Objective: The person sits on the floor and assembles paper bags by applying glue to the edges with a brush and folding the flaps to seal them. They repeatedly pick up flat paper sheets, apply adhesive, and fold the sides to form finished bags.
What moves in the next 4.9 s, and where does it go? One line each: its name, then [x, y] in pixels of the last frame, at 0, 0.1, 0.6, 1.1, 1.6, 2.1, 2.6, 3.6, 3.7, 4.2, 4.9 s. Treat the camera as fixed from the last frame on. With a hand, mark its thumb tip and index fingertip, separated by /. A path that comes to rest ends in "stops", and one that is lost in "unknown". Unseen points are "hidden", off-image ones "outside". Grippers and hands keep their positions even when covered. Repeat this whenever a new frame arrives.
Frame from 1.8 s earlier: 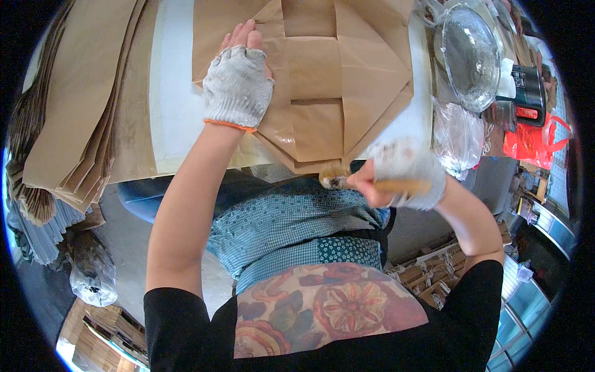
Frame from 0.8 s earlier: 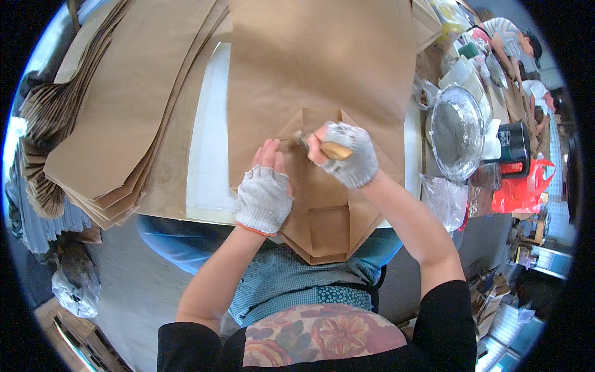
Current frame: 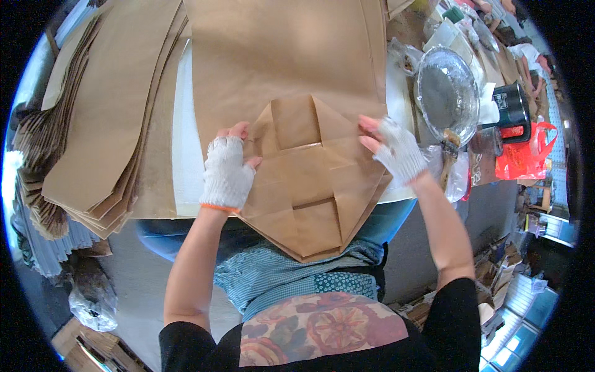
brown paper bag: [293, 112] [288, 115] [290, 125] [293, 134] [274, 119] [274, 112] [267, 38] [111, 98] stops
brown paper bag: hidden hidden hidden hidden hidden hidden [326, 166] [293, 85] [287, 86] [299, 114] [302, 98]
left hand: [253, 159]/[248, 133] [248, 159]/[243, 140] [256, 211]/[281, 189] [272, 233]/[276, 203] [286, 167]/[284, 150] [274, 196]/[268, 156] [242, 168]/[245, 137] [251, 156]/[246, 133] [260, 166]/[258, 141] [272, 211]/[263, 166] [266, 137]/[262, 141]
right hand: [368, 143]/[368, 127] [354, 139]/[355, 125] [368, 183]/[349, 158] [349, 186]/[353, 181] [328, 153]/[340, 148] [297, 185]/[290, 156] [391, 139]/[389, 131] [357, 144]/[352, 126] [362, 152]/[352, 133] [355, 192]/[352, 151] [341, 149]/[345, 139]

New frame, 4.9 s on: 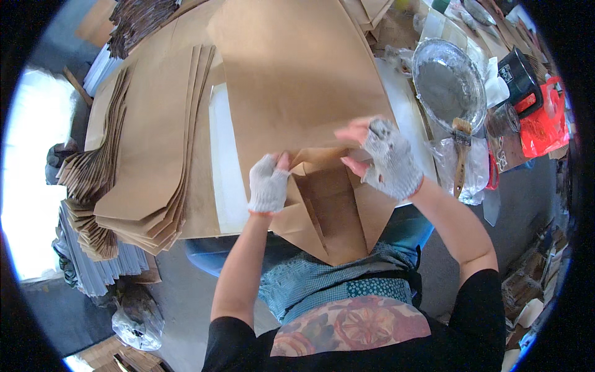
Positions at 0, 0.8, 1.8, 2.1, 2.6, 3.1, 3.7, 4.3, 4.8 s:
wooden-handled glue brush: [461, 153] [461, 153] [461, 147] [475, 128] [467, 112] [462, 115] [344, 189] [366, 163] [384, 171]
brown paper bag: [307, 121] [317, 149] [316, 109] [314, 103] [312, 112] [314, 121] [312, 142] [310, 141] [312, 146]
left hand: [290, 160]/[288, 163] [288, 214]/[300, 185] [292, 208]/[288, 190] [289, 214]/[290, 203] [289, 222]/[293, 208] [291, 207]/[291, 199] [287, 206]/[283, 177] [297, 213]/[293, 183] [315, 167]/[311, 163]
right hand: [349, 158]/[349, 148] [395, 173]/[392, 164] [451, 176]/[442, 161] [469, 135]/[468, 126] [466, 104]/[464, 113] [468, 100]/[462, 112] [339, 189]/[335, 185] [366, 166]/[362, 163] [374, 169]/[372, 165]

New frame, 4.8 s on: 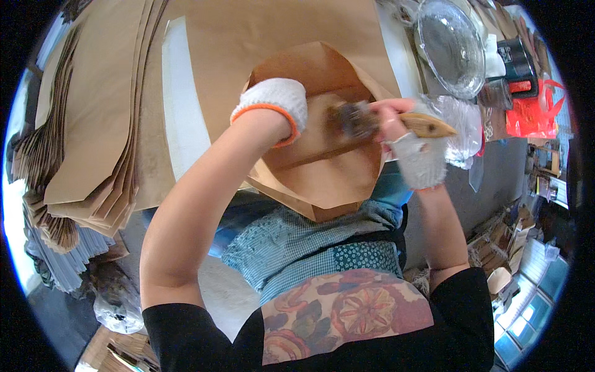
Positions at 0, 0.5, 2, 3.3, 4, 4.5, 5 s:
wooden-handled glue brush: [390, 121] [393, 138] [360, 115] [374, 185] [339, 74] [301, 98] [463, 117]
brown paper bag: [293, 84] [290, 84] [287, 90] [292, 80] [282, 73] [286, 53] [284, 73]
left hand: [293, 111]/[286, 106] [275, 101]/[273, 100] [261, 134]/[249, 91] [256, 90]/[249, 68] [266, 146]/[257, 116] [260, 146]/[256, 115] [254, 128]/[244, 97]
right hand: [374, 117]/[370, 112] [381, 137]/[387, 138] [367, 104]/[350, 94] [365, 186]/[354, 181] [333, 66]/[332, 80] [302, 107]/[289, 89] [425, 114]/[419, 94]

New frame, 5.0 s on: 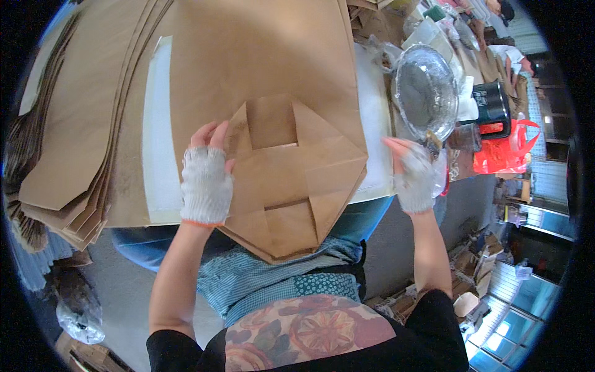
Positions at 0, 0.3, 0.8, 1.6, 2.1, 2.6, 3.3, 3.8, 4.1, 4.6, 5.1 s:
brown paper bag: [265, 112] [263, 112] [268, 123] [250, 125] [260, 117] [259, 112] [63, 54] [81, 64] stops
brown paper bag: hidden hidden hidden hidden hidden hidden [267, 84] [249, 41] outside outside outside
left hand: [230, 161]/[225, 129] [225, 162]/[218, 139] [231, 210]/[259, 187] [250, 170]/[244, 170] [267, 196]/[260, 154] [248, 218]/[253, 181] [29, 139]/[31, 141] [68, 174]/[65, 153] [143, 26]/[124, 4] outside outside
right hand: [393, 159]/[390, 141] [337, 140]/[334, 127] [343, 195]/[325, 168] [317, 166]/[325, 163] [310, 160]/[313, 152] [357, 179]/[365, 154] [352, 163]/[351, 153] [361, 120]/[359, 115] [399, 36]/[393, 33] outside outside

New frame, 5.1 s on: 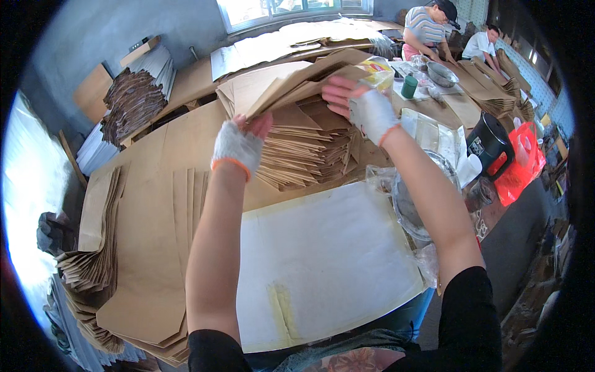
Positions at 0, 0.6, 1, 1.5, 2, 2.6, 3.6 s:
brown paper bag: [293, 82] [286, 116] [288, 133] [289, 152] [290, 149] [292, 216] [302, 259]
stack of brown paper bags: [297, 93] [307, 149] [312, 193] [300, 182] [300, 169] [344, 158] [344, 158]
left hand: [243, 119]/[249, 117] [221, 140]/[223, 138] [228, 153]/[223, 151] [228, 193]/[222, 181] [234, 192]/[229, 183] [253, 302]/[246, 290] [318, 334]/[314, 308]
right hand: [352, 94]/[331, 82] [296, 187]/[294, 182] [350, 146]/[361, 136] [354, 170]/[362, 159] [351, 169]/[357, 159] [374, 258]/[375, 242] [367, 305]/[346, 287]

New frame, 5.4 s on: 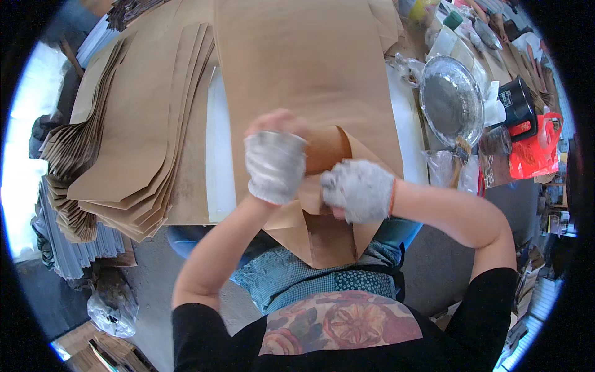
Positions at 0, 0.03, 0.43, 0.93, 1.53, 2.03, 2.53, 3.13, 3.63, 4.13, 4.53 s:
wooden-handled glue brush: [458, 161] [458, 161] [458, 161] [458, 161] [458, 161] [458, 170] [470, 133] [467, 131] [340, 174] [407, 178] [356, 169]
brown paper bag: [311, 121] [310, 122] [312, 134] [313, 136] [312, 140] [312, 96] [317, 99] [314, 105] [312, 131] [315, 136] [308, 131]
left hand: [316, 141]/[312, 136] [314, 153]/[312, 149] [274, 208]/[278, 197] [279, 207]/[284, 187] [302, 209]/[306, 200] [275, 200]/[275, 183] [281, 213]/[285, 201] [283, 196]/[284, 188] [282, 197]/[277, 169] [282, 198]/[285, 170] [297, 200]/[291, 171]
right hand: [342, 193]/[339, 190] [347, 192]/[345, 187] [388, 186]/[383, 171] [385, 172]/[380, 161] [374, 180]/[375, 175] [454, 187]/[449, 167] [467, 132]/[467, 132] [467, 119]/[466, 131] [320, 179]/[318, 174] [402, 171]/[400, 167] [359, 170]/[356, 162]

